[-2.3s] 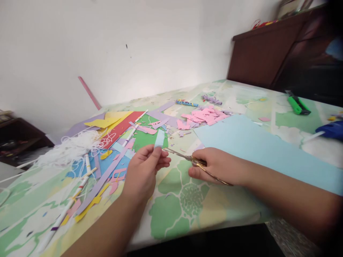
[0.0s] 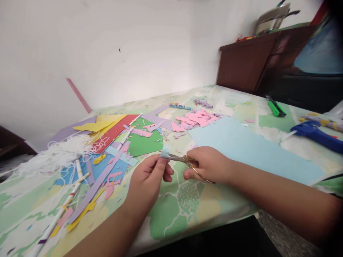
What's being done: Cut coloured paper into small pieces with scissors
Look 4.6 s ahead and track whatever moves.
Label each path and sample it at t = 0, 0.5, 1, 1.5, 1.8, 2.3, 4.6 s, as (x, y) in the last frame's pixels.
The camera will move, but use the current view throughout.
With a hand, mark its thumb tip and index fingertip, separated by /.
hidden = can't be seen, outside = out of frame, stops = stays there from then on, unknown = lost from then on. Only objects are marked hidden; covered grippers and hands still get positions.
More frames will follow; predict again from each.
light blue paper strip: (166, 150) (171, 155) (174, 151) (169, 154) (170, 153) (171, 157) hidden
left hand: (167, 158)/(172, 168) (169, 163)/(175, 172) (168, 162)/(174, 176) (168, 161)/(174, 171) (168, 161)/(174, 169) (169, 164)/(173, 178) unknown
right hand: (181, 176)/(196, 168) (181, 179)/(194, 172) (181, 181)/(195, 172) (180, 178)/(194, 172) (181, 177)/(195, 172) (180, 182)/(193, 174) (180, 183)/(193, 174)

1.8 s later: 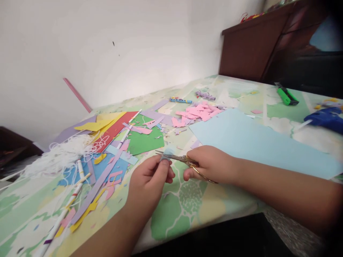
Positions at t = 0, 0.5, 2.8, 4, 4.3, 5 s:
gold-handled scissors: (185, 159) (185, 165) (184, 162) (204, 94) (216, 103) (305, 187)
left hand: (166, 162)/(173, 170) (168, 165)/(173, 180) unknown
right hand: (181, 178)/(196, 171) (180, 184)/(195, 174) (180, 185)/(194, 174) (196, 103)/(201, 104) (216, 108)/(220, 112) (306, 212)/(304, 203)

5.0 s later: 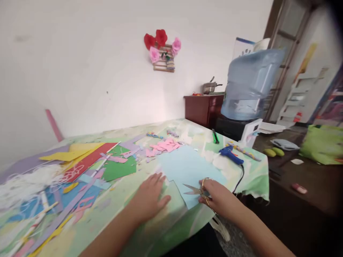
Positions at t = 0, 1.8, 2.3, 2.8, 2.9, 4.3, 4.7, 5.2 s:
gold-handled scissors: (202, 192) (195, 231) (201, 187) (181, 187) (180, 185) (208, 242) (208, 246) (208, 241)
large light blue paper sheet: (188, 170) (183, 193) (191, 181) (168, 185) (167, 182) (177, 192) stops
left hand: (165, 204)/(163, 185) (200, 252)/outside unknown
right hand: (201, 206)/(201, 201) (188, 242)/(200, 253) (193, 195)/(202, 189) (181, 199)/(182, 186) (184, 196)/(183, 184) (208, 237)/outside (207, 241)/outside (206, 241)/outside

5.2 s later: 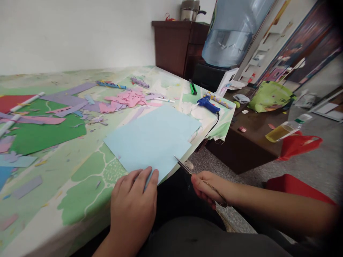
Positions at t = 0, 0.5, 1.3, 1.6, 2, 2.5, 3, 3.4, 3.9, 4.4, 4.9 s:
gold-handled scissors: (191, 173) (190, 180) (216, 164) (204, 171) (193, 178) (159, 161) (134, 154) (130, 151) (133, 154) (133, 154) (135, 156)
large light blue paper sheet: (153, 140) (153, 141) (147, 154) (143, 160) (146, 153) (151, 127) (126, 124) (121, 123) stops
right hand: (191, 175)/(200, 196) (189, 181)/(198, 201) (218, 181)/(215, 184) (208, 183)/(201, 190) (197, 178)/(205, 198) (159, 149)/(166, 185) (134, 145)/(139, 180) (128, 147)/(137, 179) (132, 146)/(141, 179) (131, 146)/(139, 179) (130, 157)/(144, 177)

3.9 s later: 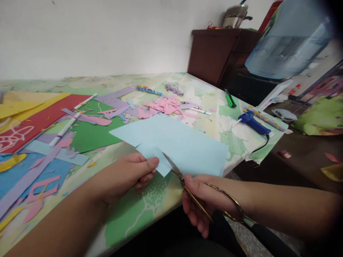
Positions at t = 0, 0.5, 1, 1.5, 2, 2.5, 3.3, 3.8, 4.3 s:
gold-handled scissors: (182, 180) (181, 180) (182, 182) (183, 179) (181, 178) (176, 178) (180, 183) (180, 134) (151, 127)
large light blue paper sheet: (173, 141) (173, 143) (173, 143) (174, 144) (178, 145) (166, 145) (165, 145) (171, 127) (185, 121)
light blue paper strip: hidden hidden hidden hidden hidden hidden (162, 179) (138, 163) (121, 150)
left hand: (161, 159)/(146, 178) (162, 160)/(146, 180) (161, 157)/(147, 176) (154, 147)/(148, 159) (160, 155)/(150, 176) (157, 159)/(139, 181) (156, 158)/(138, 183) (141, 144)/(138, 147) (126, 128)/(128, 130)
right hand: (184, 172)/(189, 214) (182, 171)/(187, 214) (183, 186)/(189, 209) (182, 187)/(193, 209) (182, 174)/(188, 208) (174, 186)/(182, 208) (169, 201)/(186, 206) (170, 138)/(186, 146) (144, 139)/(158, 132)

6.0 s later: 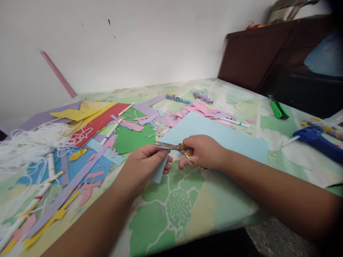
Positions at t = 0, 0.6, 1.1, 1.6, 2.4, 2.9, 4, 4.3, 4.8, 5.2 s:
light blue paper strip: (160, 168) (160, 162) (160, 155) (162, 148) stops
left hand: (168, 151)/(170, 152) (167, 150)/(169, 153) (167, 150)/(169, 154) (166, 150)/(169, 155) (166, 152)/(168, 158) (166, 151)/(169, 158) (168, 152)/(172, 161) (167, 152)/(170, 164) (164, 152)/(168, 160) (165, 153)/(170, 163)

